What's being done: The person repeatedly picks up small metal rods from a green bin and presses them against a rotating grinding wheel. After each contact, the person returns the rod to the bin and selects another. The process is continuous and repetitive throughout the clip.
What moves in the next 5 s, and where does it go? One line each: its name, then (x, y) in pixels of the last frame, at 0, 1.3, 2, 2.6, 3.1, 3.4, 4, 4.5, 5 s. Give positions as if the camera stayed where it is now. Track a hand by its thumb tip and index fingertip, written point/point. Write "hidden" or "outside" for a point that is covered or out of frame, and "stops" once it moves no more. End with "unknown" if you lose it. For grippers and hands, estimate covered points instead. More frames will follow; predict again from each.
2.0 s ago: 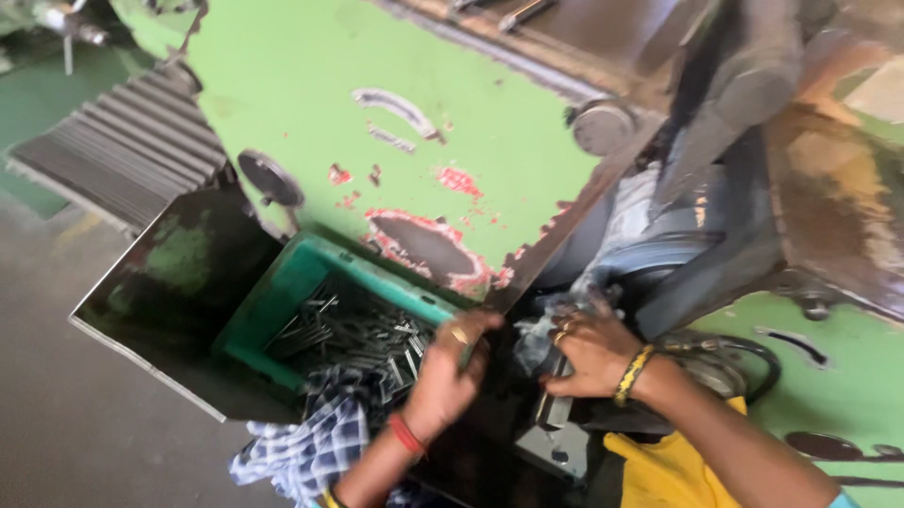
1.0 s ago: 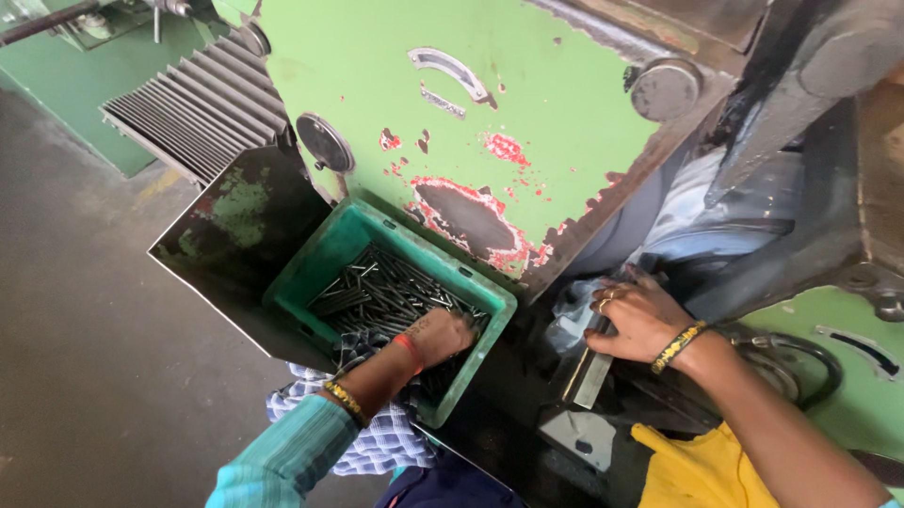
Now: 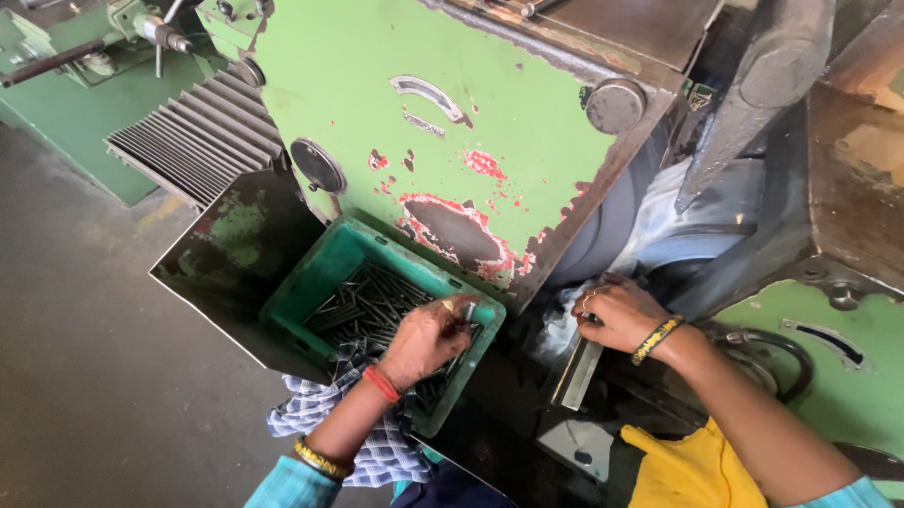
small bunch of steel rods: hidden (424, 348) (477, 361) (530, 374) (544, 370) (544, 355) (459, 310) (468, 330) (568, 377)
left hand: (463, 337)/(471, 303) (447, 347)/(450, 339) (455, 333)/(448, 335) (540, 369)/(550, 361) (571, 372)/(566, 366) (561, 359)/(570, 357) (457, 296)/(461, 282) (470, 349)/(477, 328) (555, 401)/(557, 379)
right hand: (582, 328)/(579, 316) (581, 368)/(584, 336) (585, 352)/(585, 326) (583, 339)/(585, 330) (589, 325)/(580, 323) (578, 329)/(573, 309) (574, 369)/(578, 326) (580, 353)/(585, 326) (586, 340)/(585, 328)

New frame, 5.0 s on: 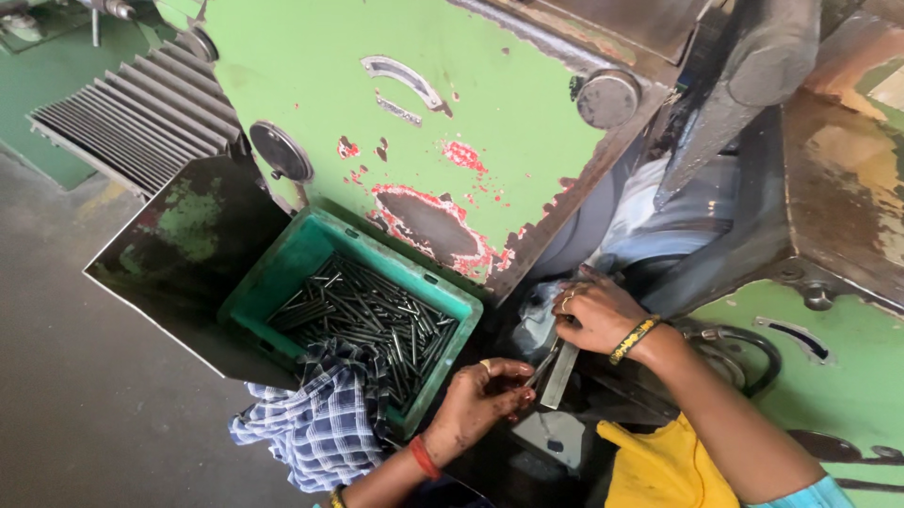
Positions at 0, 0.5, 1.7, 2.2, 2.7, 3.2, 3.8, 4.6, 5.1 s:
small bunch of steel rods: hidden hidden hidden (403, 311) (411, 327) (505, 357) (523, 323) (419, 319) (495, 354)
left hand: (528, 393)/(530, 371) (541, 396)/(541, 379) (403, 341)/(402, 345) (413, 298)/(413, 305) (414, 326)/(424, 317) (528, 371)/(522, 363) (534, 342)/(538, 333) (419, 323)/(432, 311) (494, 369)/(503, 353)
right hand: (559, 330)/(558, 319) (571, 315)/(563, 307) (544, 343)/(548, 316) (543, 331)/(550, 313) (549, 331)/(554, 321) (554, 315)/(545, 312) (531, 375)/(538, 285) (545, 343)/(557, 319) (553, 330)/(558, 324)

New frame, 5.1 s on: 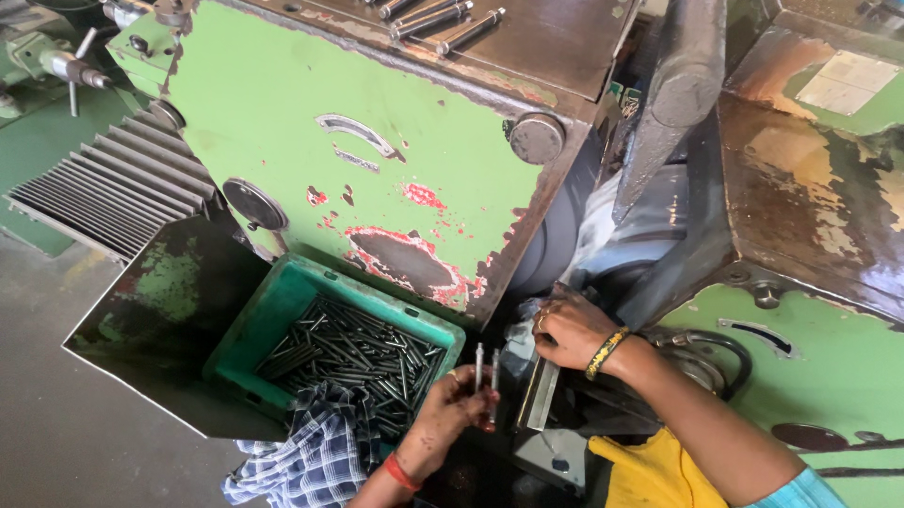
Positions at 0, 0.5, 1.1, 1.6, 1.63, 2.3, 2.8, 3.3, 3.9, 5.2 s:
small bunch of steel rods: (486, 378) (516, 367) (510, 341) (490, 356) (490, 357) (522, 395) (540, 387) hidden hidden hidden
left hand: (487, 393)/(495, 376) (532, 392)/(529, 381) (519, 359)/(519, 337) (489, 390)/(492, 343) (488, 391)/(492, 347) (502, 422)/(511, 395) (525, 412)/(534, 387) (517, 384)/(522, 351) (413, 374)/(414, 371) (541, 406)/(534, 397)
right hand: (541, 347)/(546, 341) (546, 331)/(533, 330) (531, 399)/(523, 317) (539, 366)/(541, 333) (539, 364)/(542, 333) (545, 343)/(546, 337) (552, 332)/(544, 327) (551, 388)/(548, 348) (547, 361)/(546, 331) (557, 329)/(545, 324)

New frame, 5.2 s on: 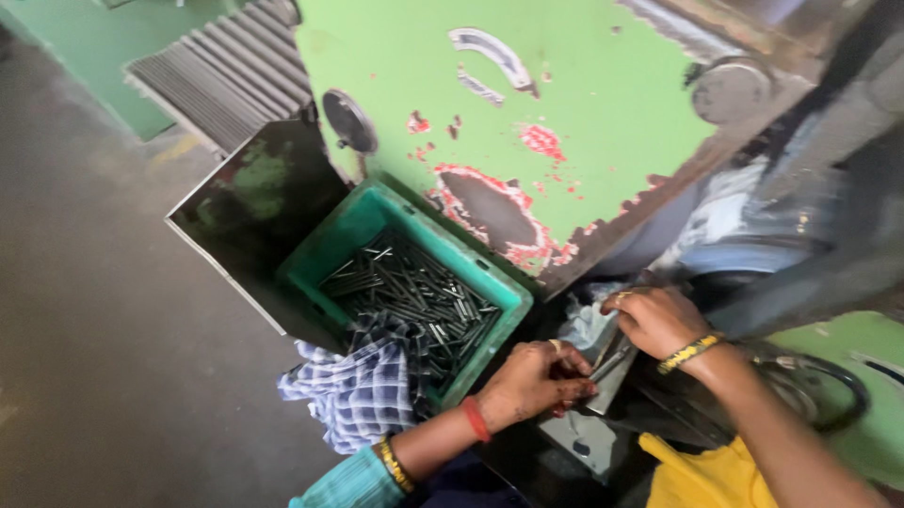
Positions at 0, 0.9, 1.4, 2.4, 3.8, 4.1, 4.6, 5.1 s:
thin steel rod: hidden hidden hidden (522, 333) (585, 361) (587, 374) hidden hidden
left hand: (592, 389)/(585, 379) (490, 308)/(501, 284) (444, 307)/(445, 305) (502, 339)/(502, 324) (573, 373)/(577, 334) (562, 376)/(576, 332) (565, 368)/(603, 351) (603, 364)/(595, 348)
right hand: (621, 317)/(608, 309) (595, 362)/(593, 321) (597, 343)/(597, 311) (607, 332)/(601, 318) (600, 376)/(588, 344) (604, 365)/(574, 316) (647, 301)/(613, 278) (644, 307)/(611, 283)

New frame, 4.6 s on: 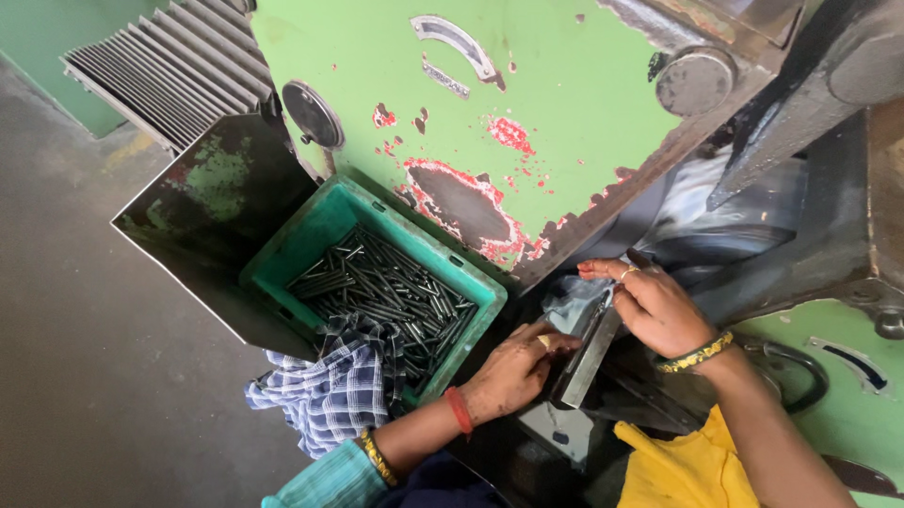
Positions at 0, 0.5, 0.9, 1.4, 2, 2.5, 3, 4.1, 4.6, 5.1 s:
thin steel rod: hidden (586, 324) (509, 254) outside hidden hidden hidden hidden hidden hidden
left hand: (542, 361)/(578, 342) (578, 355)/(571, 339) (519, 288)/(512, 263) outside (416, 282)/(415, 275) (396, 283)/(395, 285) (494, 334)/(494, 328) (441, 301)/(440, 304) (439, 290)/(439, 291) (490, 341)/(490, 327)
right hand: (619, 292)/(586, 270) (616, 298)/(585, 275) (576, 318)/(563, 299) (559, 297)/(555, 290) (582, 305)/(568, 292) (585, 304)/(569, 295) (594, 306)/(575, 300) (580, 351)/(581, 316) (577, 335)/(579, 315) (588, 326)/(581, 315)

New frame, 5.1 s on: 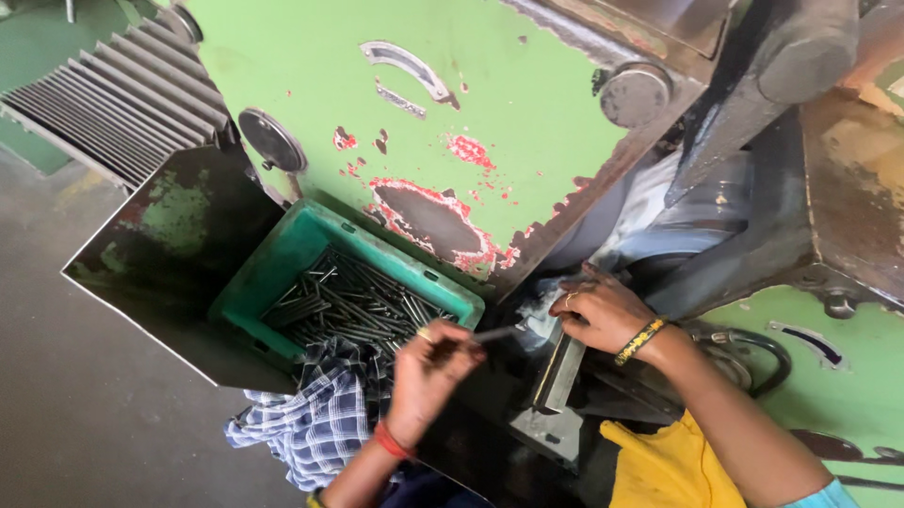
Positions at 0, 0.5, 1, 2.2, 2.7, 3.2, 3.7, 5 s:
thin steel rod: (492, 334) (562, 366) hidden hidden hidden hidden hidden hidden
small bunch of steel rods: hidden hidden hidden hidden (365, 292) (419, 319) (452, 331) (453, 327)
left hand: (470, 350)/(468, 336) (541, 394)/(552, 375) (457, 336)/(472, 319) (413, 280)/(409, 277) (379, 237)/(383, 241) (430, 314)/(434, 307) (458, 328)/(470, 317) (452, 311)/(465, 308)
right hand: (564, 324)/(556, 314) (574, 320)/(561, 309) (558, 370)/(557, 330) (522, 348)/(542, 331) (527, 342)/(543, 325) (551, 342)/(551, 322) (559, 335)/(553, 321) (548, 363)/(554, 319)

